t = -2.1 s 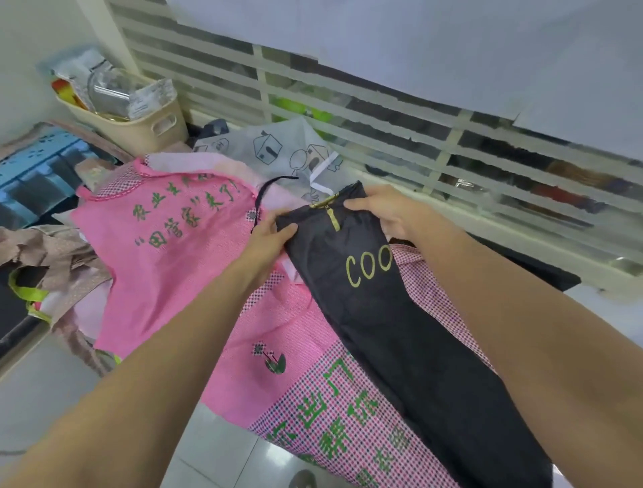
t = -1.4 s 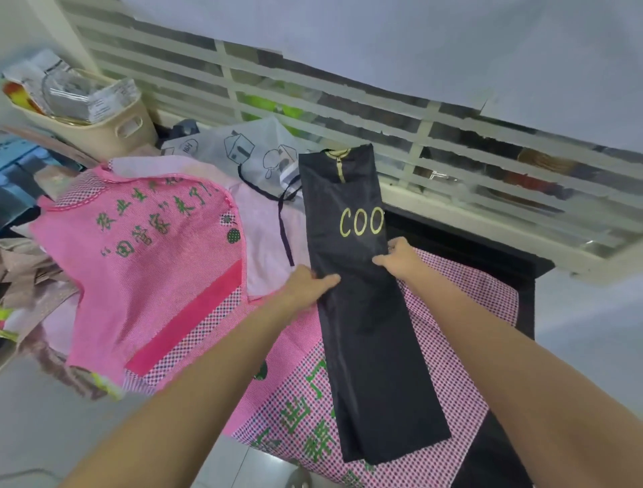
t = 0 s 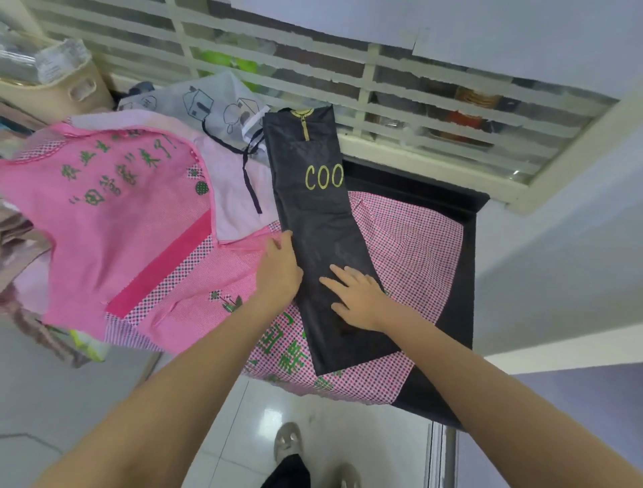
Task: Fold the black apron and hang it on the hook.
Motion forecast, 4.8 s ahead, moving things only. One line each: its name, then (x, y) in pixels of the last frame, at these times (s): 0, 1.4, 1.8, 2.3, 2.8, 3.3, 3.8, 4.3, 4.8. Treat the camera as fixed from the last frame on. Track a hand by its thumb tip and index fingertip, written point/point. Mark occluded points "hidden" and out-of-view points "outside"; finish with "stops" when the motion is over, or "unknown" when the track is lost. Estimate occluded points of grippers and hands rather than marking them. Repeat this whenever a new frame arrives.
black apron with gold lettering: (327, 247) (329, 251) (327, 236) (326, 237) (325, 234) (323, 217) (321, 217) (320, 218) (319, 203)
left hand: (294, 265)/(289, 234) (308, 373)/(310, 343) (305, 314)/(295, 335) (331, 290)/(318, 272) (329, 336)/(328, 286) (299, 266)/(304, 276) (325, 276)/(320, 243) (322, 301)/(326, 253) (293, 236)/(288, 254)
right hand: (328, 302)/(319, 273) (370, 350)/(349, 315) (367, 289)/(370, 301) (365, 278)/(371, 284) (350, 323)/(339, 281) (361, 261)/(366, 271) (357, 253)/(366, 261) (346, 294)/(337, 253) (354, 230)/(354, 240)

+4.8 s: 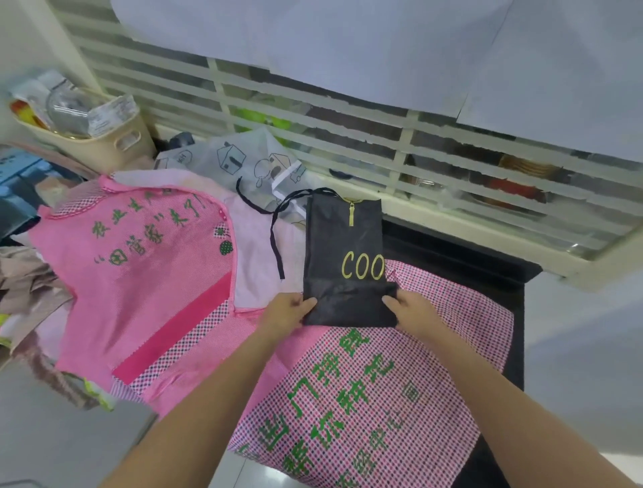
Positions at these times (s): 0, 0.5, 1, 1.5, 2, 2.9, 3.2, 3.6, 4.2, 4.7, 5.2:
black apron with gold lettering: (346, 264) (348, 258) (345, 248) (348, 287) (347, 286) (352, 288) (348, 288) (347, 283) (357, 267) (356, 299) (357, 303)
left hand: (316, 299)/(309, 316) (342, 325)/(338, 295) (323, 286)/(329, 267) (317, 277)/(306, 274) (318, 259)/(309, 255) (324, 263)/(319, 266) (308, 260)/(306, 252) (328, 279)/(337, 267) (333, 249)/(324, 255) (347, 285)/(343, 284) (356, 295)/(352, 280)
right hand: (383, 296)/(382, 306) (381, 285)/(388, 289) (372, 283)/(365, 273) (370, 292)/(384, 283) (377, 276)/(385, 263) (385, 259)/(382, 265) (383, 257)/(395, 262) (341, 330)/(341, 282) (361, 255)/(371, 256) (358, 268)/(350, 271) (350, 261)/(354, 266)

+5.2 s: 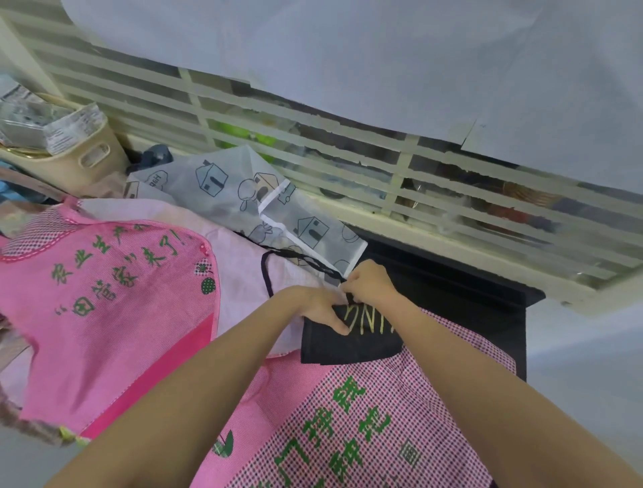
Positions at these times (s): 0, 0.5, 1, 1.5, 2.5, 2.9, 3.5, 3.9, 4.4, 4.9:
black apron with gold lettering: (352, 337) (361, 319) (377, 303) (370, 294) (317, 310) (330, 277) (358, 254) (355, 259) (350, 252) (350, 277)
left hand: (351, 330)/(346, 309) (351, 307)/(351, 301) (362, 295)/(383, 274) (350, 280)/(364, 268) (322, 296)/(341, 300) (342, 262)/(338, 236) (326, 254)/(335, 242) (332, 254)/(331, 233) (342, 243)/(330, 241) (338, 277)/(328, 262)
right hand: (344, 289)/(348, 295) (382, 196)/(379, 212) (379, 141)/(380, 155) (350, 92)/(341, 107) (362, 248)/(356, 255) (349, 235)/(337, 239) (349, 234)/(342, 237) (341, 237)/(339, 237) (303, 186)/(295, 186) (282, 69)/(257, 61)

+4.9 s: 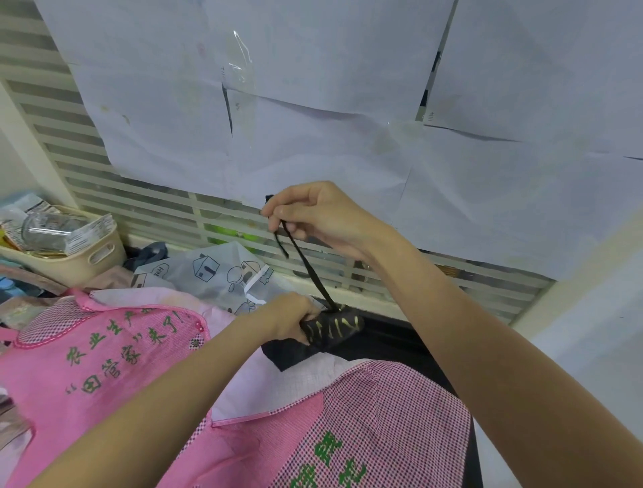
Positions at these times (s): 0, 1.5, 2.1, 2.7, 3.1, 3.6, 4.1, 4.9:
black apron with gold lettering: (320, 332) (320, 453) (319, 456) (315, 447) (314, 446) (317, 444) (319, 452) (320, 445)
left hand: (311, 339)/(304, 326) (312, 412)/(316, 421) (306, 373)/(309, 383) (303, 362)/(325, 403) (309, 363)/(329, 403) (308, 388)/(310, 388) (281, 367)/(292, 363) (314, 386)/(316, 382)
right hand: (277, 218)/(266, 217) (317, 369)/(309, 361) (305, 398)/(299, 396) (308, 390)/(302, 398) (319, 392)/(323, 401) (304, 405)/(307, 410) (311, 422)/(320, 426) (318, 390)/(308, 395)

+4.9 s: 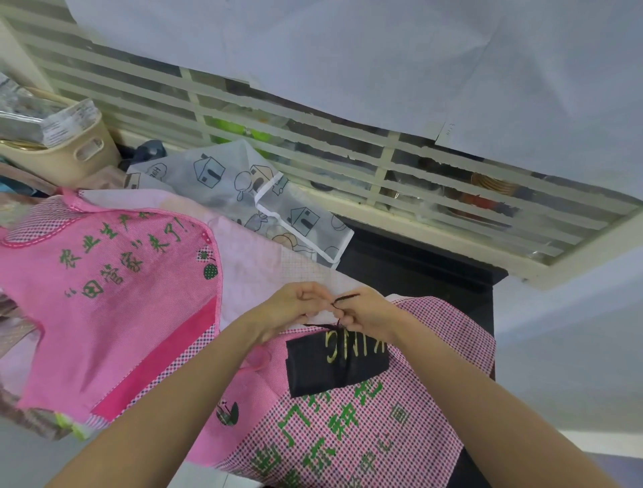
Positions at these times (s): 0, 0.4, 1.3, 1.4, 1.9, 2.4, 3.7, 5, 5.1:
left hand: (332, 306)/(335, 302) (331, 314)/(334, 309) (330, 299)/(332, 308) (320, 293)/(321, 302) (317, 280)/(321, 288) (336, 290)/(334, 287) (343, 284)/(346, 296) (341, 285)/(341, 296) (345, 290)/(344, 301)
right hand: (335, 310)/(325, 314) (333, 293)/(323, 308) (336, 295)/(340, 295) (338, 299)/(339, 300) (331, 286)/(331, 294) (335, 288)/(333, 289) (343, 280)/(337, 282) (340, 279)/(332, 275) (345, 283)/(335, 273)

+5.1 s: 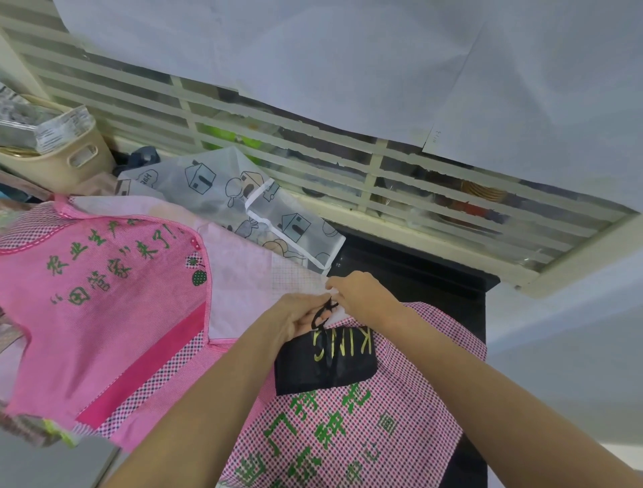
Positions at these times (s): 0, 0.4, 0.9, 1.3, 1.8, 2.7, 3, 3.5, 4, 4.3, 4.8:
black apron with gold lettering: (325, 360) (325, 359) (327, 360) (325, 361) (326, 360) (326, 360) (325, 360) (326, 360) (327, 360) (326, 359) (339, 342)
left hand: (335, 296)/(333, 307) (320, 299)/(318, 308) (326, 295)/(322, 305) (322, 293)/(321, 297) (325, 295)/(324, 299) (327, 299)/(318, 301) (322, 293)/(320, 298) (321, 290)/(323, 298) (316, 288)/(316, 296) (331, 315)/(327, 308) (325, 343)/(331, 318)
right hand: (334, 289)/(324, 280) (341, 297)/(331, 284) (331, 294)/(329, 297) (326, 297)/(323, 295) (329, 298)/(317, 289) (334, 301)/(332, 288) (336, 293)/(330, 295) (326, 299)/(325, 304) (329, 298)/(326, 299) (325, 299)/(324, 301) (333, 300)/(332, 300)

